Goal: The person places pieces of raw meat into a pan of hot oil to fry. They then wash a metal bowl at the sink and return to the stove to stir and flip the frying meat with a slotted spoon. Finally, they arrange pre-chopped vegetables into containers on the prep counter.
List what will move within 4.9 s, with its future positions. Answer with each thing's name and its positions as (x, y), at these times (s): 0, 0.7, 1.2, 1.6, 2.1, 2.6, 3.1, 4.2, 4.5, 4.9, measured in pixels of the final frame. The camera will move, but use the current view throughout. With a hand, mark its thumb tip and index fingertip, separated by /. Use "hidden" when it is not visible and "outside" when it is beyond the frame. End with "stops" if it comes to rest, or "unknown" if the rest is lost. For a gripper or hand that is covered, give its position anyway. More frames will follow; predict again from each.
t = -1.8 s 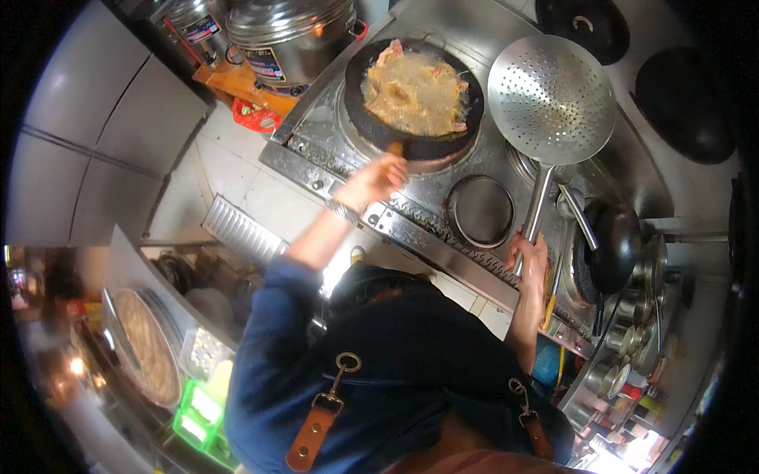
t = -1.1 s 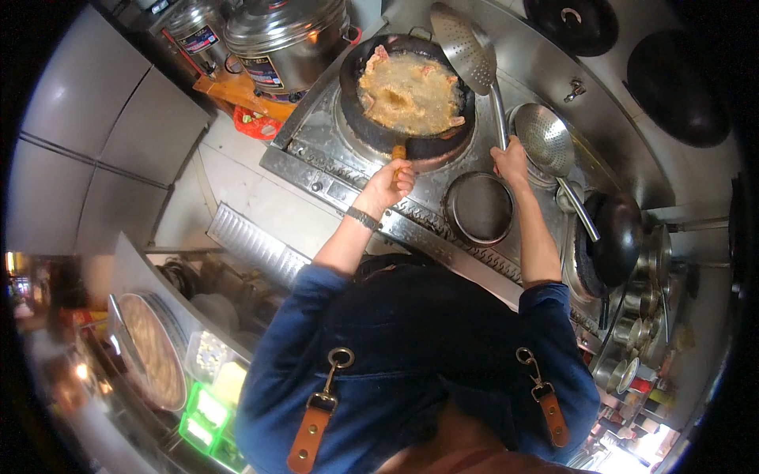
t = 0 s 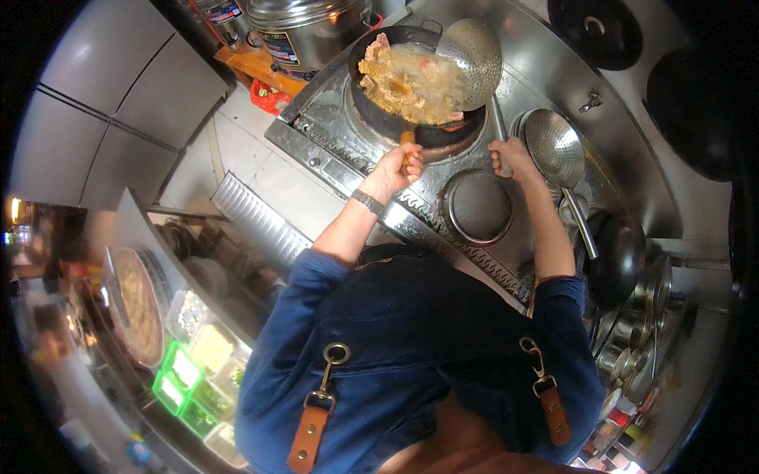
large perforated steel skimmer: (471, 65) (468, 71) (465, 71) (465, 74) (465, 73) (467, 74) (458, 64) (475, 50) (469, 53) (464, 61)
left hand: (420, 145)/(414, 149) (417, 147)/(411, 151) (415, 147)/(411, 151) (415, 145)/(412, 151) (342, 82)/(332, 83) (354, 74)/(338, 71) (357, 70)/(342, 69) (391, 68)/(375, 64) (343, 91)/(338, 91) (410, 144)/(426, 149)
right hand: (487, 140)/(493, 149) (484, 149)/(490, 156) (481, 151)/(487, 157) (482, 151)/(488, 157) (481, 155)/(480, 157) (479, 157)/(477, 157) (482, 152)/(485, 152) (497, 148)/(503, 143) (492, 150)/(499, 145) (478, 153)/(484, 153)

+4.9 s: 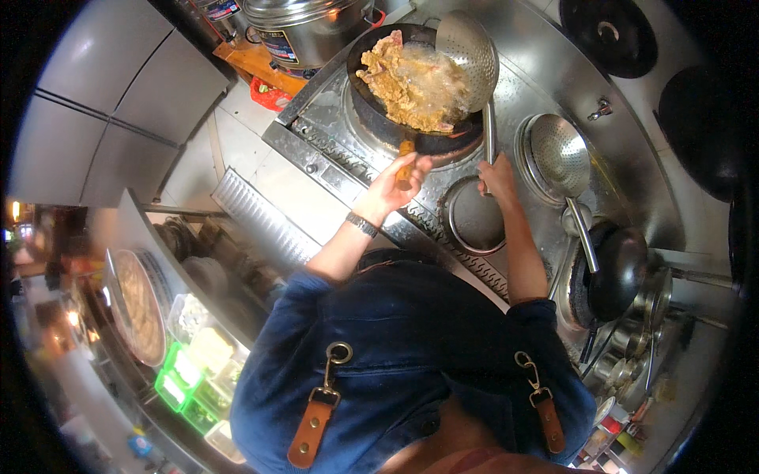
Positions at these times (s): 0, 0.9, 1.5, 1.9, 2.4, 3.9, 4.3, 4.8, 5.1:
large perforated steel skimmer: (470, 64) (465, 80) (457, 82) (455, 80) (452, 83) (454, 84) (455, 87) (478, 86) (495, 76)
battered fried meat: (413, 83) (402, 79) (395, 77) (393, 73) (392, 75) (403, 80) (400, 77) (417, 76) (440, 83)
left hand: (410, 155)/(426, 159) (416, 158)/(411, 161) (421, 159)/(412, 165) (418, 160)/(417, 166) (421, 163)/(415, 167) (385, 31)/(364, 23) (383, 28)/(365, 14) (389, 149)/(405, 170) (426, 157)/(434, 164)
right hand: (481, 162)/(488, 162) (476, 166)/(477, 167) (470, 169)/(466, 167) (466, 167)/(462, 167) (462, 166)/(459, 166) (466, 177)/(457, 176) (461, 183)/(453, 179) (484, 183)/(476, 178) (509, 178)/(500, 172)

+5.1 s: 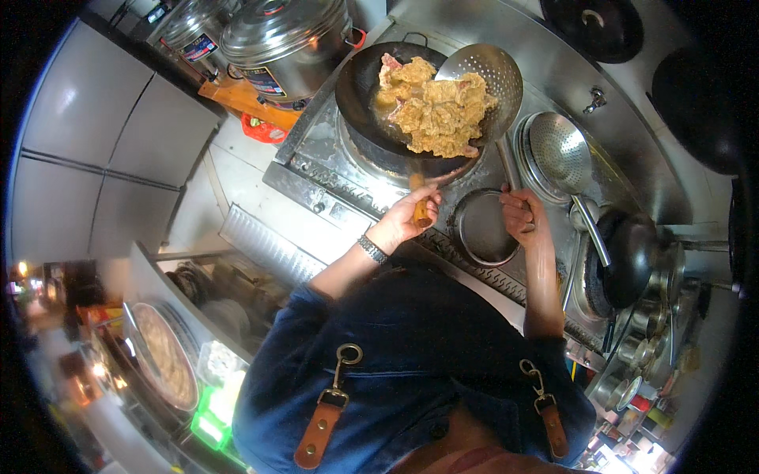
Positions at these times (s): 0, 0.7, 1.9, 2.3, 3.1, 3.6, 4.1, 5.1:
large perforated steel skimmer: (489, 90) (460, 75) (406, 64) (424, 61) (449, 55) (446, 57) (436, 65) (499, 77)
battered fried meat: (435, 107) (411, 104) (378, 115) (387, 117) (399, 109) (399, 113) (392, 109) (418, 106)
left hand: (431, 185)/(439, 190) (434, 186)/(439, 191) (433, 186)/(438, 189) (434, 186)/(441, 187) (399, 182)/(402, 190) (393, 176)/(399, 187) stops
right hand: (515, 193)/(506, 189) (492, 193)/(480, 185) (471, 219)/(459, 205) (483, 204)/(473, 191) (499, 150)/(493, 148) (529, 121)/(532, 117) (508, 142)/(509, 136) (538, 182)/(533, 172)

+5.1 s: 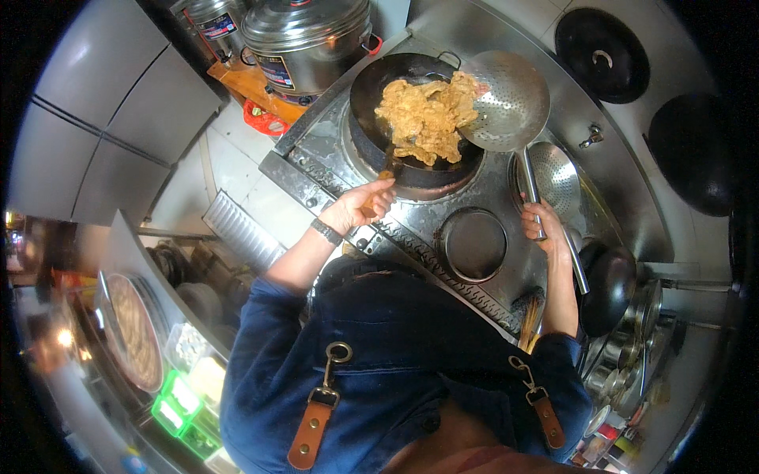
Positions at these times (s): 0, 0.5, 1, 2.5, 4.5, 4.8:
large perforated steel skimmer: (504, 102) (516, 109) (536, 112) (456, 83) (435, 75) (433, 68)
left hand: (389, 180)/(391, 192) (390, 180)/(394, 191) (393, 181)/(395, 192) (416, 190)/(412, 195) (409, 190)/(403, 195) (405, 191)/(400, 195)
right hand: (528, 205)/(524, 196) (538, 211)/(533, 201) (550, 219)/(543, 208) (487, 220)/(495, 201) (475, 189)/(489, 171) (467, 202)/(476, 184)

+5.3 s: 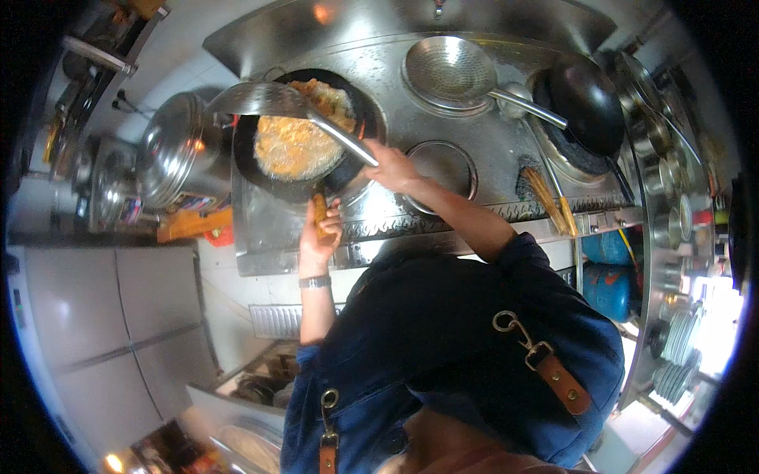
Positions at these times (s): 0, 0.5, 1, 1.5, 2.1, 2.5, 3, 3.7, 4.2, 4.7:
large perforated steel skimmer: (263, 102) (325, 62) (578, 40) (658, 92) hidden hidden hidden hidden hidden hidden
beige cleaning rag: hidden hidden hidden hidden (546, 438) (546, 438) (545, 438) (545, 427) (546, 430) (555, 423)
left hand: (310, 201)/(333, 202) (338, 265)/(338, 268) (390, 246)/(391, 242) (452, 251)/(453, 258) (490, 258)/(478, 258) (477, 300)/(465, 301) (530, 426)/(533, 434) (535, 423)/(538, 419) (531, 429)/(534, 436) (477, 473)/outside
right hand: (368, 171)/(367, 145) (398, 179)/(392, 168) (597, 154)/(579, 138) (672, 123)/(664, 112) (636, 95)/(628, 88) (546, 172)/(529, 174) (470, 308)/(460, 306) (438, 439)/(437, 434) outside outside

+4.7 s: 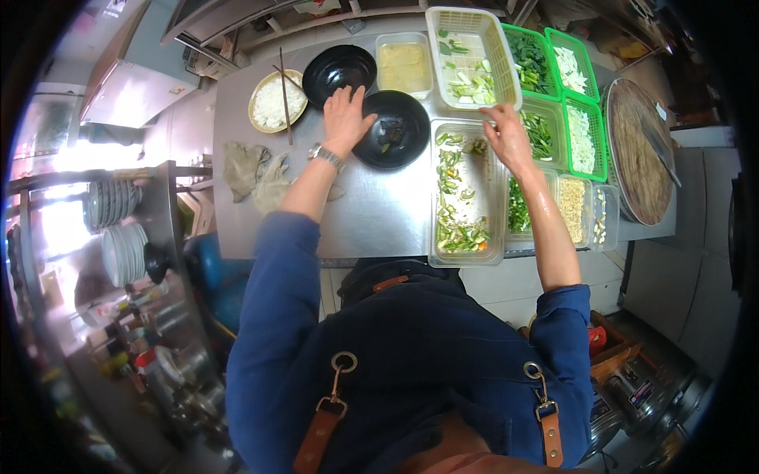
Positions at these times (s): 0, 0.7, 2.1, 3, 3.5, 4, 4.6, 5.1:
pair of brown chopsticks: (287, 92) (287, 92) (293, 107) (285, 133) (320, 128) (332, 125) (322, 135) (298, 126)
black bowl with food scraps: (390, 129) (390, 129) (390, 129) (390, 129) (390, 129) (390, 129) (334, 152) (314, 140)
left hand: (371, 113)/(362, 89) (349, 121)/(346, 112) (299, 120)/(286, 124) (288, 131)/(295, 135) (328, 131)/(324, 135) (337, 129)/(339, 138) (326, 128)/(325, 135) (298, 122)/(293, 128)
right hand: (489, 123)/(484, 107) (406, 120)/(403, 109) (362, 104)/(370, 116) (373, 132)/(382, 126) (398, 115)/(396, 118) (389, 113)/(392, 120) (409, 95)/(403, 107) (456, 104)/(449, 111)

